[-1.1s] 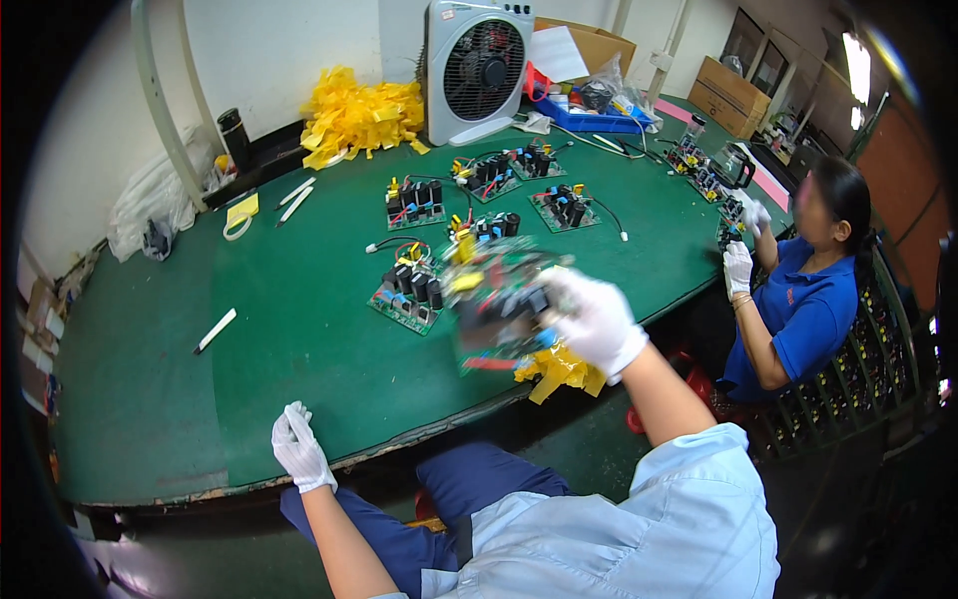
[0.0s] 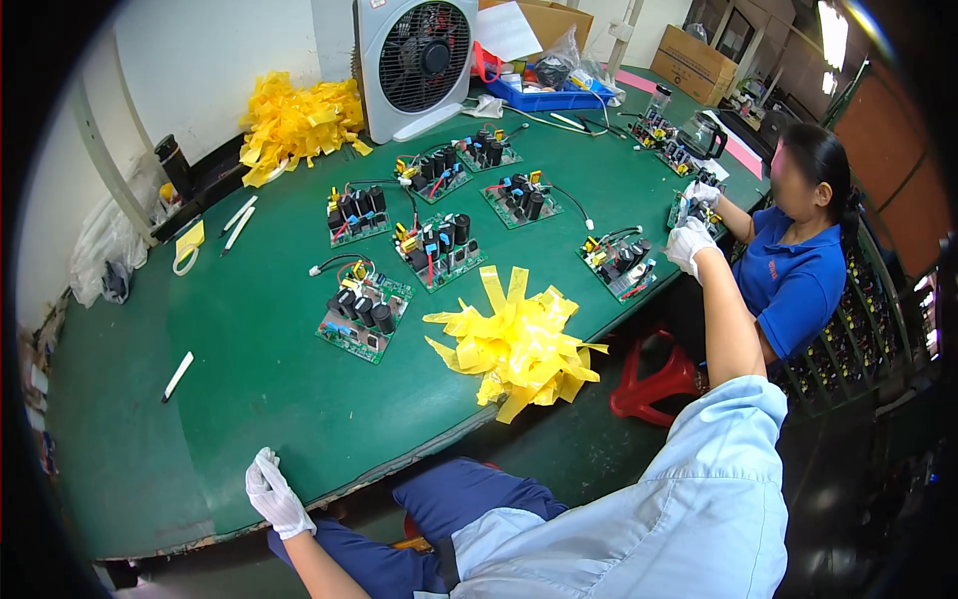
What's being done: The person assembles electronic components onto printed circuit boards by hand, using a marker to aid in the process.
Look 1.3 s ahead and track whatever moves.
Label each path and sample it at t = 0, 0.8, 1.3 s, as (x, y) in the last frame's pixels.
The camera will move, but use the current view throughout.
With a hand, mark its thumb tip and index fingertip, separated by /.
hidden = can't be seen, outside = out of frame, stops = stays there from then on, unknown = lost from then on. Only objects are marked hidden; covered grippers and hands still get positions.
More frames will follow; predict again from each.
left hand: (258, 459)/(263, 451) (268, 460)/(272, 452) (265, 505)/(262, 492)
right hand: (672, 238)/(668, 235) (658, 239)/(664, 236) (380, 469)/(357, 432)

